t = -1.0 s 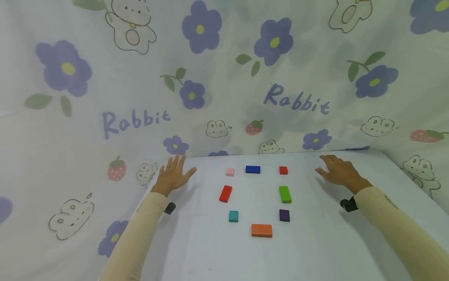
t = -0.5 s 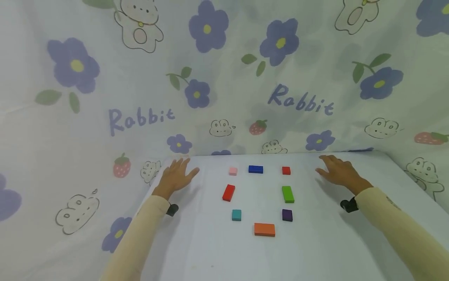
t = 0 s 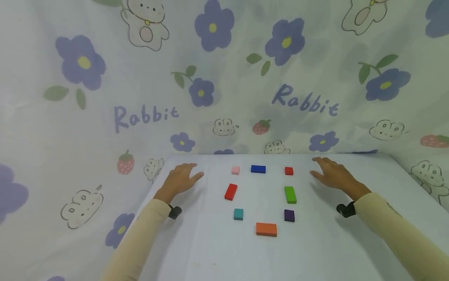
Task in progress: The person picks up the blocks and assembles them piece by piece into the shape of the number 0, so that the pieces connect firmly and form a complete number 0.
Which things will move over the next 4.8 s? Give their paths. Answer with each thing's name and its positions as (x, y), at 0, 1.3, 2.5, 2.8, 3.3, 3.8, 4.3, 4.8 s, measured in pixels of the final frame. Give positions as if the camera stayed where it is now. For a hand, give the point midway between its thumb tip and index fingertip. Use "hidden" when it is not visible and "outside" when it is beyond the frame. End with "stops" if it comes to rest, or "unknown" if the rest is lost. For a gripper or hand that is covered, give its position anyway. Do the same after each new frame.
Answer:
left hand: (191, 170) (229, 211) (234, 216) (236, 219) stops
right hand: (307, 167) (268, 216) (259, 228) stops

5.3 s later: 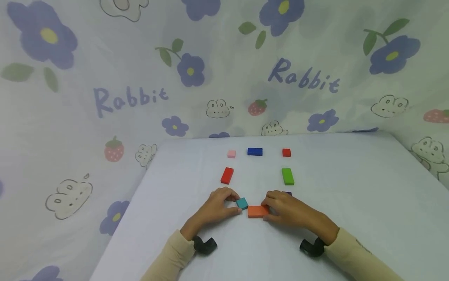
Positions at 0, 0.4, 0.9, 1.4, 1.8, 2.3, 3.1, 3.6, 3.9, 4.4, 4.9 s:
purple square block: (288, 194) (288, 194) (288, 194) (288, 194) (286, 197) (287, 196) (276, 198) (272, 201) stops
right hand: (256, 215) (256, 216) (264, 203) (284, 197) (284, 199) (284, 200) (274, 202) (270, 204) stops

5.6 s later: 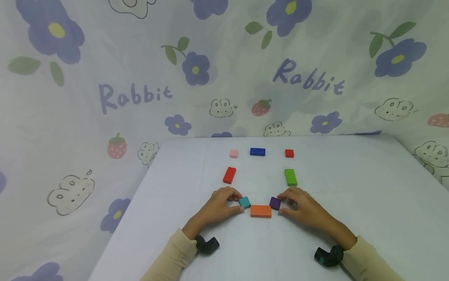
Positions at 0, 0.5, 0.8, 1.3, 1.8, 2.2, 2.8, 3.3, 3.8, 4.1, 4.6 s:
green rectangular block: (290, 177) (290, 177) (290, 177) (291, 177) (290, 178) (281, 181) (274, 186) stops
right hand: (272, 207) (286, 188) (289, 177) (287, 178) (285, 179) (277, 182) (270, 188) stops

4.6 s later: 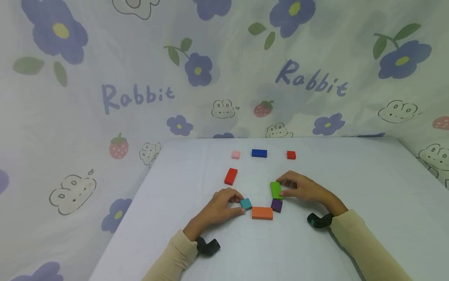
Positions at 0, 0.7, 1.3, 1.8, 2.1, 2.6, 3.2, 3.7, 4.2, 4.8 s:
red rectangular block: (231, 176) (231, 176) (231, 176) (231, 176) (231, 176) (231, 177) (231, 177) (235, 179) (241, 183) (244, 188)
left hand: (236, 208) (236, 207) (236, 208) (228, 191) (220, 177) (222, 177) (221, 178) (225, 180) (233, 186) (234, 190)

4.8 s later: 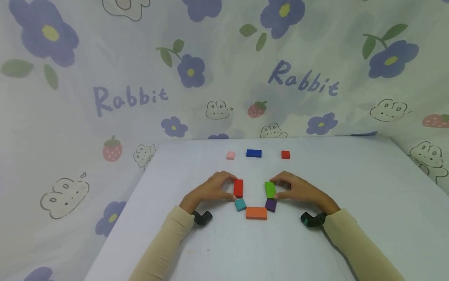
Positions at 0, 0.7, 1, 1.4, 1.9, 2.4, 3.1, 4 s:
left hand: (228, 190) (229, 188) (229, 189) (229, 188) (229, 189) (229, 188) (229, 188) (222, 176)

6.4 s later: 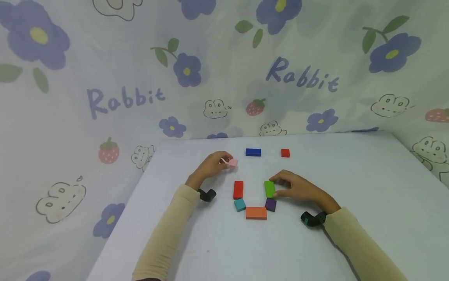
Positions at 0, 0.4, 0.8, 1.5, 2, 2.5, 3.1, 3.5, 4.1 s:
pink square block: (233, 162) (238, 168) (239, 172) (241, 175) stops
left hand: (223, 163) (228, 169) (231, 173) (233, 174) stops

